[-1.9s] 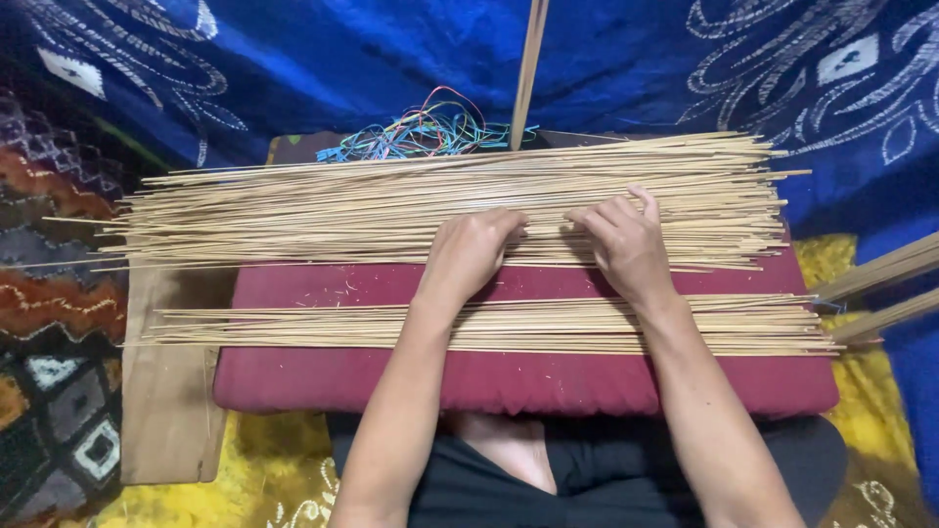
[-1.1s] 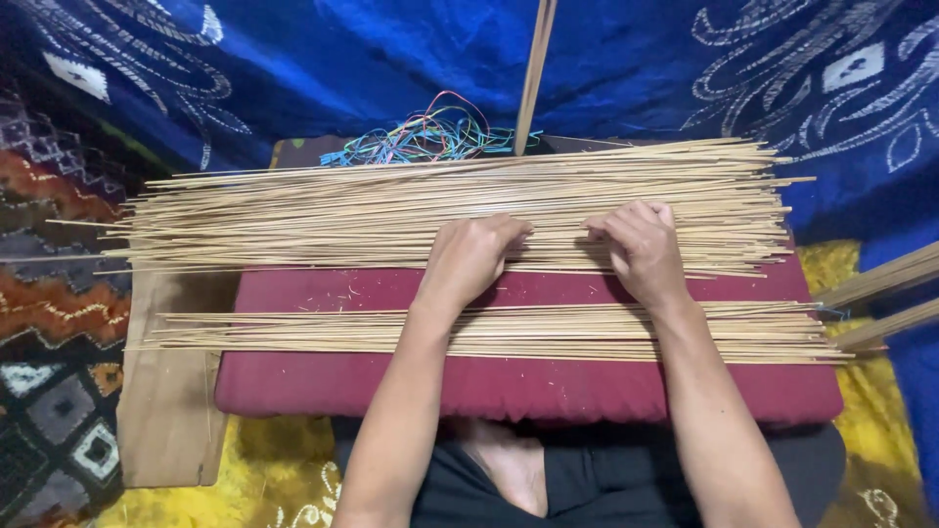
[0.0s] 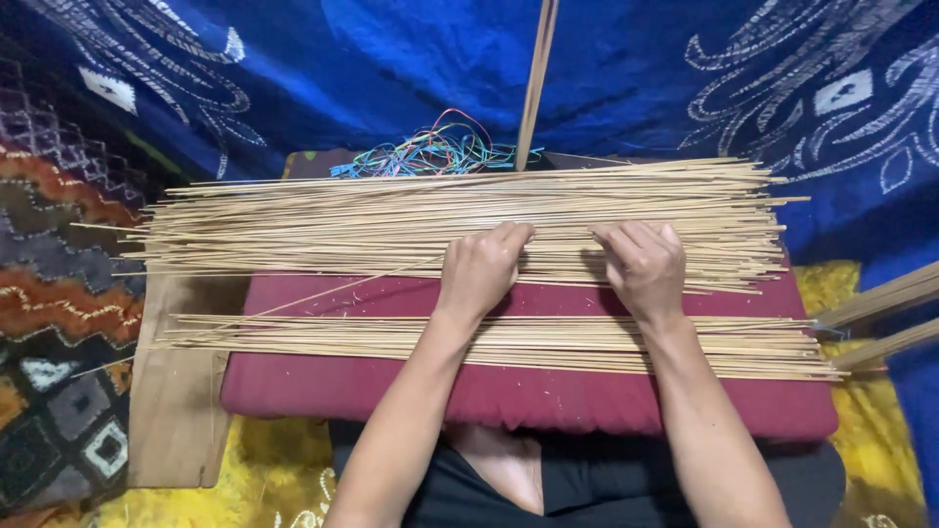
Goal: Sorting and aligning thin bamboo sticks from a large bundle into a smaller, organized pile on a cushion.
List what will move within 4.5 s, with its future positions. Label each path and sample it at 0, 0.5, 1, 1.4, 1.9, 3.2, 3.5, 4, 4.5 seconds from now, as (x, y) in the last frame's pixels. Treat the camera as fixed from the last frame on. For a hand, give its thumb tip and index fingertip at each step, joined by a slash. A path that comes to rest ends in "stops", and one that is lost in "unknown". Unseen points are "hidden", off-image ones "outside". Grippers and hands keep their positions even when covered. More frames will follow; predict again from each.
thin bamboo stick: (374, 277) (382, 267) (415, 255) (440, 249) (456, 248) (495, 239) stops
right hand: (602, 237)/(594, 238) (606, 235)/(595, 229) (588, 243)/(576, 246) (594, 244)/(584, 242) (581, 251)/(569, 248) (595, 244)/(585, 244) stops

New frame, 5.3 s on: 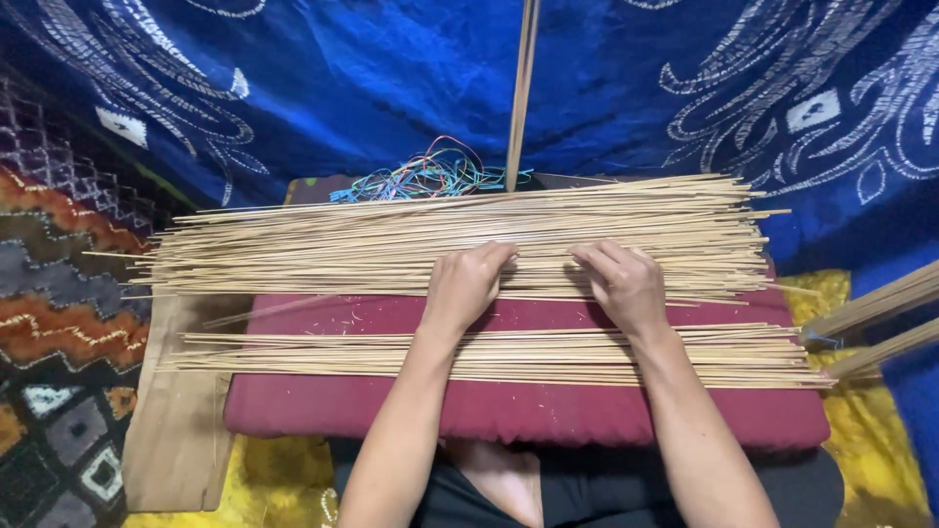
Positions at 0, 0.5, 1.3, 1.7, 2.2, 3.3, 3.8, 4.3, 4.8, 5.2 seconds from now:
thin bamboo stick: (506, 254) (521, 248) (536, 255) (546, 261) (581, 256) (611, 261) (610, 256) (619, 259) (618, 257) (636, 261)
left hand: (504, 259)/(518, 256) (505, 255)/(515, 253) (489, 263)/(511, 264) (509, 267)/(523, 272) (510, 259)/(516, 257) (511, 269)/(525, 270) (503, 269)/(512, 266) (514, 275)/(523, 271) (505, 270)/(519, 267) (505, 266)/(515, 263)
right hand: (583, 259)/(570, 256) (589, 254)/(582, 253) (603, 253)/(588, 255) (582, 263)/(566, 266) (578, 263)/(566, 259) (572, 261)/(556, 265) (584, 259)/(568, 260) (570, 266)/(559, 269) (565, 268)/(560, 265) (575, 262)/(564, 259)

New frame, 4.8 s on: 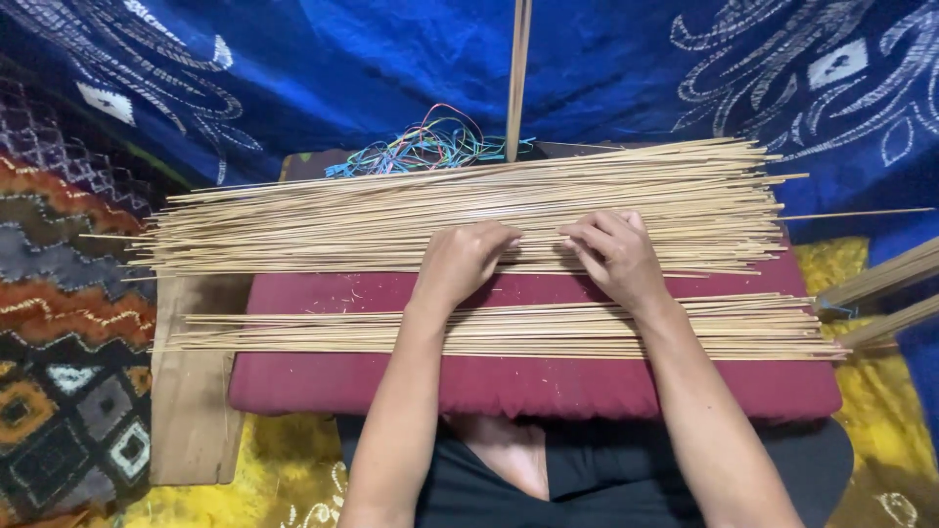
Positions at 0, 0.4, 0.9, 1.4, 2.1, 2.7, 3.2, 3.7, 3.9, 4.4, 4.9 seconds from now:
thin bamboo stick: (624, 229) (643, 232) (656, 249) (660, 245) (669, 249) (675, 255) (687, 269) (686, 274) (685, 278) (681, 280) (687, 290)
left hand: (505, 244)/(519, 241) (505, 240)/(515, 237) (527, 250)/(530, 247) (502, 245)/(513, 244) (513, 257)/(522, 261) (497, 236)/(504, 234) (503, 240)/(507, 238) (482, 228)/(487, 226) (483, 222)/(486, 219) (482, 213)/(487, 213) (509, 231)/(514, 229)
right hand: (568, 241)/(562, 238) (578, 235)/(567, 231) (561, 249)/(551, 246) (566, 242)/(553, 246) (553, 252)/(544, 257) (573, 238)/(570, 240) (560, 245)/(554, 244) (551, 247)/(531, 240) (553, 246)/(528, 234) (566, 232)/(531, 222) (549, 236)/(533, 232)

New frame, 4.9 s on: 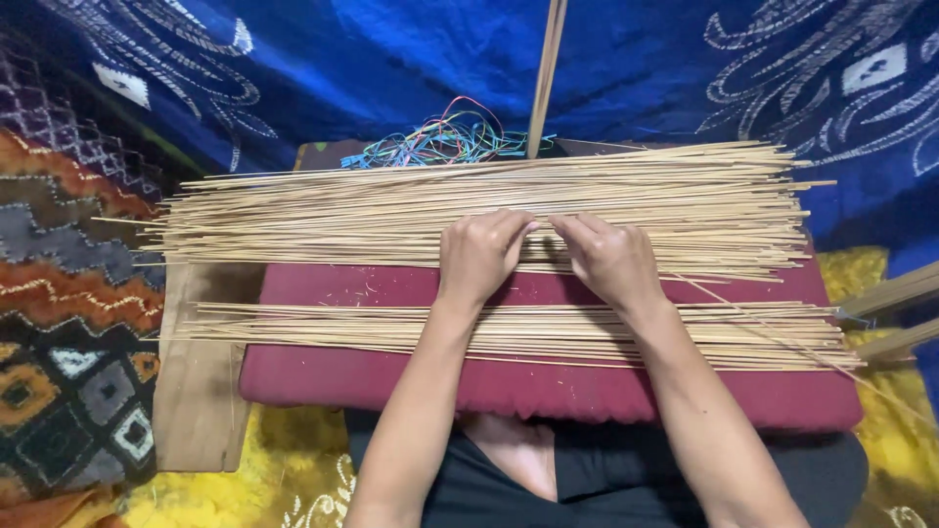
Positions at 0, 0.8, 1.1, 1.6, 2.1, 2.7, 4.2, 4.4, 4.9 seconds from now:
left hand: (528, 226)/(533, 224) (520, 242)/(540, 240) (522, 242)/(534, 236) (515, 239)/(530, 235) (515, 243)/(527, 240) (502, 237)/(520, 239) (497, 231)/(503, 225) (482, 229)/(500, 223) (481, 237)/(494, 238)
right hand: (569, 232)/(553, 228) (584, 260)/(570, 255) (588, 256)/(573, 250) (593, 250)/(579, 243) (580, 257)/(563, 252) (565, 255)/(558, 252) (565, 246)/(552, 242) (565, 249)/(551, 240) (573, 253)/(552, 252)

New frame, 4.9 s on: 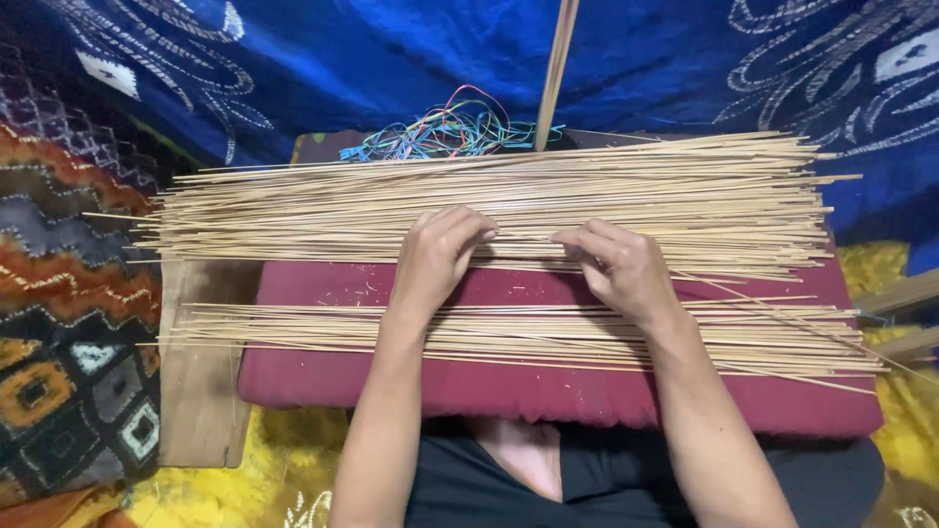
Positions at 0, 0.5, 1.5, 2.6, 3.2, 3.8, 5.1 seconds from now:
thin bamboo stick: (731, 292) (738, 298) (747, 281) (755, 277) (753, 291) (753, 277) (761, 274)
left hand: (483, 233)/(497, 235) (521, 232)/(525, 233) (493, 235)/(509, 234) (512, 242)/(517, 240) (517, 241)/(517, 239) (514, 237)/(514, 237) (515, 249)/(521, 248)
right hand: (580, 249)/(558, 249) (572, 253)/(554, 250) (559, 242)/(545, 241) (560, 249)/(548, 248) (557, 250)/(545, 248) (561, 247)/(547, 243) (558, 256)/(550, 256)

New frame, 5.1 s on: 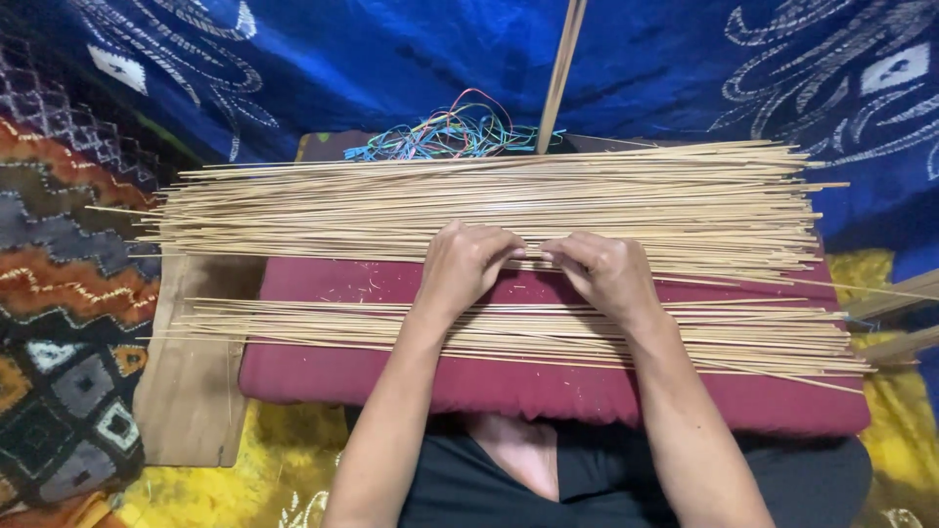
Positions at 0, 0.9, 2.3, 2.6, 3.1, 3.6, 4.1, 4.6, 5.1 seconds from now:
thin bamboo stick: (756, 276) (755, 276) (751, 304) (755, 280) (754, 275) (756, 266) stops

